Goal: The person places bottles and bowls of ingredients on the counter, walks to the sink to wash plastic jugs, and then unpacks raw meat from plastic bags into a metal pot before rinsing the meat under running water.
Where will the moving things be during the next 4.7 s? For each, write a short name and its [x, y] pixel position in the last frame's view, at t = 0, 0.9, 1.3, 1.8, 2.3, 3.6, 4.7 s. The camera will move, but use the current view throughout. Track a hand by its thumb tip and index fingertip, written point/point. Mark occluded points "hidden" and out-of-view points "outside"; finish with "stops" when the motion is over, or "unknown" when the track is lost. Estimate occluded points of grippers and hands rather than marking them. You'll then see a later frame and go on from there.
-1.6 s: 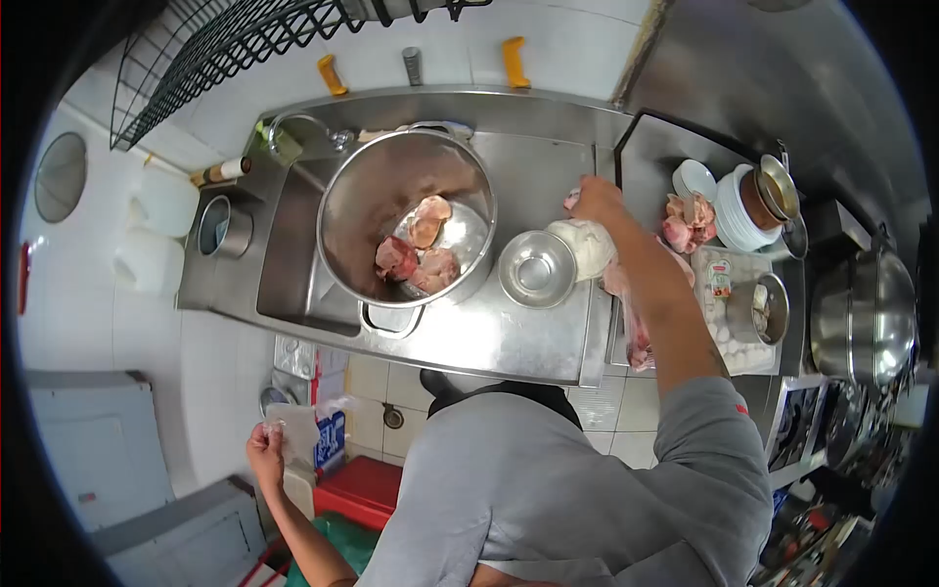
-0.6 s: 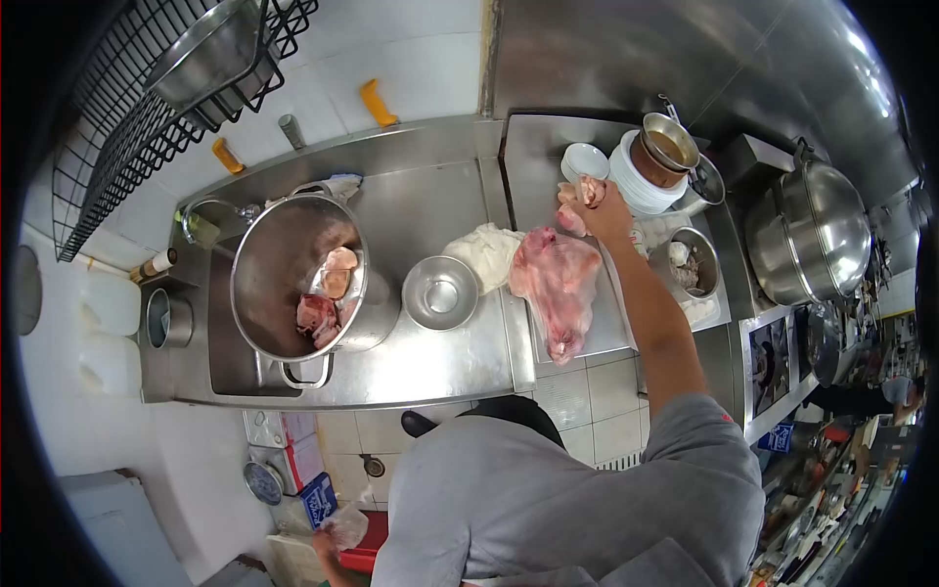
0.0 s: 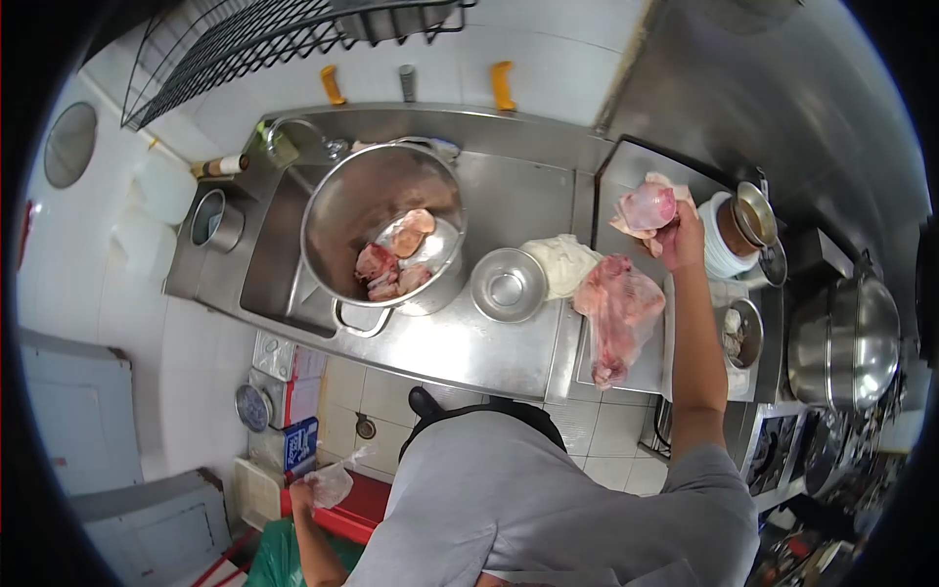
small clear plastic bag: [330, 483] [338, 514] [364, 529] [402, 580] outside hidden hidden
white cloth: [562, 263] [562, 263] [562, 263] [562, 263] [562, 263] [562, 263] [586, 158]
large pale pink meat chunk: [647, 207] [407, 253] stops
small pink meat piece: hidden [647, 234] [640, 236] [446, 187] [334, 269] hidden hidden
left hand: [315, 476]/[312, 477] [320, 505]/[323, 505] [355, 541]/[349, 542] outside outside [616, 340]/[622, 287] [576, 165]/[571, 144]
right hand: [675, 197]/[665, 182] [640, 245]/[654, 226] [635, 235]/[660, 228] [444, 204]/[457, 160] [322, 267]/[334, 242] [646, 322]/[643, 313] [654, 329]/[650, 336]

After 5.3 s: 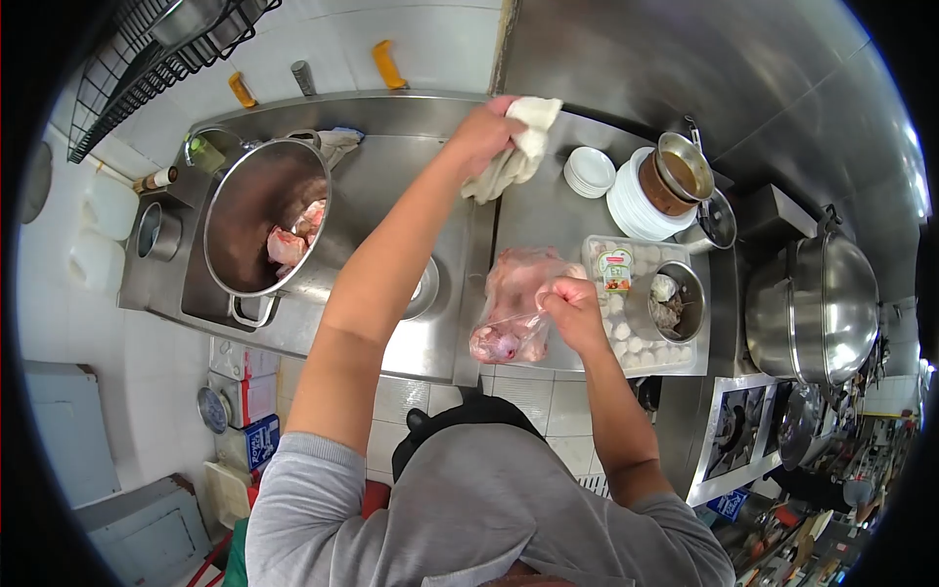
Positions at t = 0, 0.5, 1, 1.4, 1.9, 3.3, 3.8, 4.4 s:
white cloth: [516, 147] [556, 201] [556, 201] [545, 197] [709, 317] hidden [870, 312] [870, 312]
large clear plastic meat bag: [519, 304] [531, 318] [524, 304] [505, 299] [507, 299] [467, 287] [498, 317] [503, 302]
left hand: [528, 125]/[534, 106] [527, 304]/[551, 239] [515, 301]/[524, 251] [495, 296]/[502, 259] [495, 299]/[503, 267] [475, 270]/[474, 245] [499, 298]/[501, 263] [515, 303]/[520, 265]
right hand: [543, 297]/[546, 309] [549, 304]/[558, 312] [544, 299]/[559, 304] [556, 214]/[574, 203] [773, 322]/[756, 299] [888, 345]/[893, 346] [543, 352]/[549, 336] [510, 311]/[522, 303]

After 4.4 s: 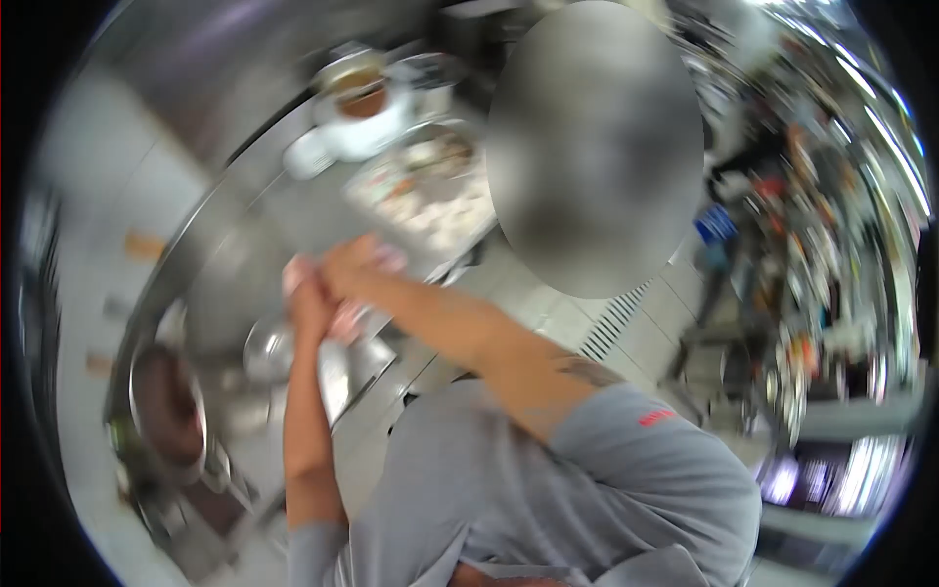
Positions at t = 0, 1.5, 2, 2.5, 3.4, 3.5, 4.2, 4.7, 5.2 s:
large clear plastic meat bag: [345, 291] [297, 280] [197, 305] [159, 402] [161, 419] [143, 394] [134, 438] [191, 539] [234, 576]
left hand: [339, 281]/[312, 258] [258, 320]/[233, 297] [124, 365]/[101, 332] [145, 451]/[125, 459] [143, 435]/[124, 407] [138, 434]/[111, 403] [93, 444]/[96, 430] [180, 555]/[171, 540] [218, 581]/[214, 570]
right hand: [337, 289]/[341, 276] [310, 187]/[305, 190] [235, 163]/[226, 161] [114, 333]/[108, 331] [125, 372]/[140, 374] [86, 298]/[96, 313] [168, 400]/[171, 393] [193, 422]/[187, 408] [144, 415]/[148, 411]

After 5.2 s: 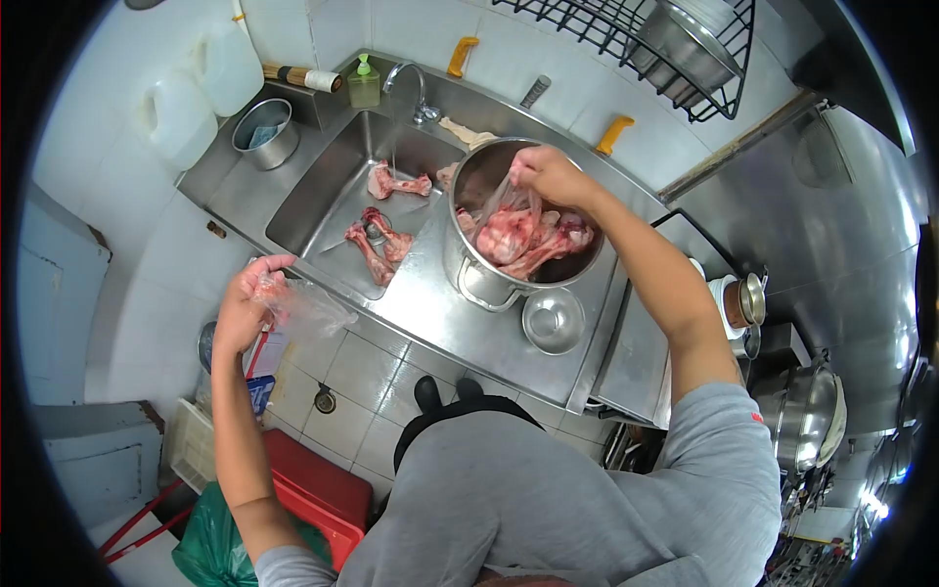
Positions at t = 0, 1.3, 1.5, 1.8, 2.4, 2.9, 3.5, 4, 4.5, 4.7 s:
large clear plastic meat bag: [304, 305] [313, 373] [312, 378] [299, 411] [300, 438] [308, 427] [308, 419] [305, 555] outside [346, 585]
thick meaty raw bone: [503, 232] [502, 215] [489, 211] [511, 184] [515, 179] [516, 191] [551, 192] [539, 197] [527, 201] [527, 201]
left hand: [281, 276]/[291, 262] [291, 354]/[284, 335] [287, 367]/[282, 346] [276, 403]/[270, 383] [279, 430]/[277, 412] [279, 419]/[278, 402] [279, 413]/[274, 387] [291, 564]/[281, 553] [408, 586]/outside [367, 544]/[361, 543]
right hand: [516, 172]/[517, 176] [569, 203]/[549, 192] [557, 214]/[540, 201] [501, 218]/[495, 196] [483, 226]/[488, 202] [549, 167]/[521, 174] [577, 166]/[563, 192] [485, 305]/[468, 292] [400, 327]/[404, 307] [357, 289]/[371, 263]

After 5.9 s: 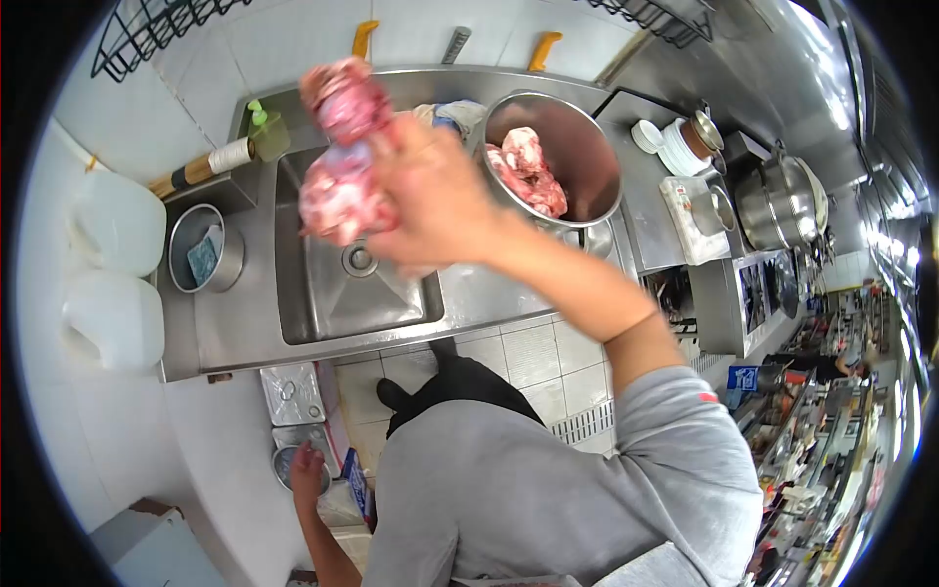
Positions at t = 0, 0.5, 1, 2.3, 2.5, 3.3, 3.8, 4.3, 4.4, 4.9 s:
pair of long raw bones: [349, 154] [547, 156] [532, 176] [518, 151] [522, 144] [643, 165] [643, 165] [643, 165] [643, 165] [567, 137]
raw bone with pale knuckle: [350, 204] [350, 204] [350, 204] [355, 211] [361, 239] [552, 163] [569, 149] [567, 148] [553, 153] [598, 135]
left hand: [318, 455]/[310, 443] [340, 424]/[333, 409] [357, 392]/[349, 376] [358, 219]/[357, 207] [365, 252]/[364, 237] [554, 164]/[556, 140] [549, 173]/[564, 138] [538, 165]/[535, 125] [536, 185]/[530, 135] [510, 153]/[528, 115]
right hand: [379, 223]/[373, 177] [556, 183]/[566, 156] [537, 159]/[546, 148] [547, 196]/[551, 195] [545, 187]/[547, 179] [630, 170]/[638, 159] [598, 162]/[615, 135] [585, 165]/[578, 141] [566, 157]/[557, 138] [620, 172]/[626, 165]

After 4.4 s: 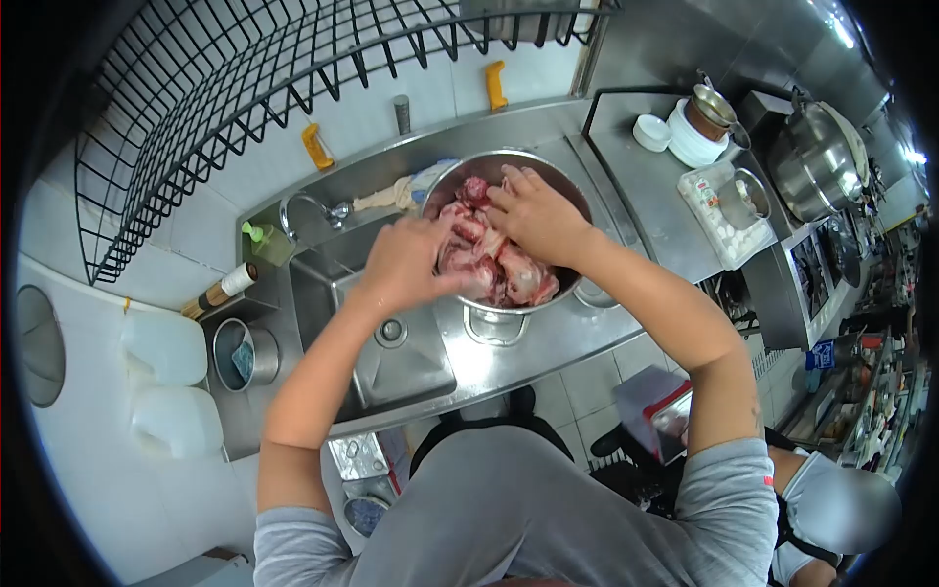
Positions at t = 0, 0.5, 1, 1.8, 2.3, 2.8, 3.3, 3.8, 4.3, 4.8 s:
pair of long raw bones: [499, 252] [483, 244] [499, 236] [476, 241] [493, 244] [476, 247] [505, 238] [507, 222] [501, 213] [501, 211]
raw bone with pale knuckle: [496, 227] [546, 192] [561, 200] [513, 232] [541, 224] [515, 238] [558, 204] [495, 270] [479, 256] [478, 261]
left hand: [468, 282]/[455, 224] [438, 253]/[448, 202] [494, 254]/[502, 246] [463, 209]/[465, 207] [460, 214]/[468, 211] [463, 220]/[469, 211] [461, 206]/[485, 156] [472, 213]/[490, 184] [470, 212]/[478, 185] [445, 246]/[476, 207]
right hand: [513, 226]/[496, 208] [572, 231]/[581, 216] [574, 231]/[603, 234] [519, 217]/[534, 223] [527, 202]/[540, 201] [497, 244]/[521, 215] [557, 237]/[544, 218] [506, 286]/[515, 278] [501, 272]/[508, 260] [516, 267]/[521, 269]

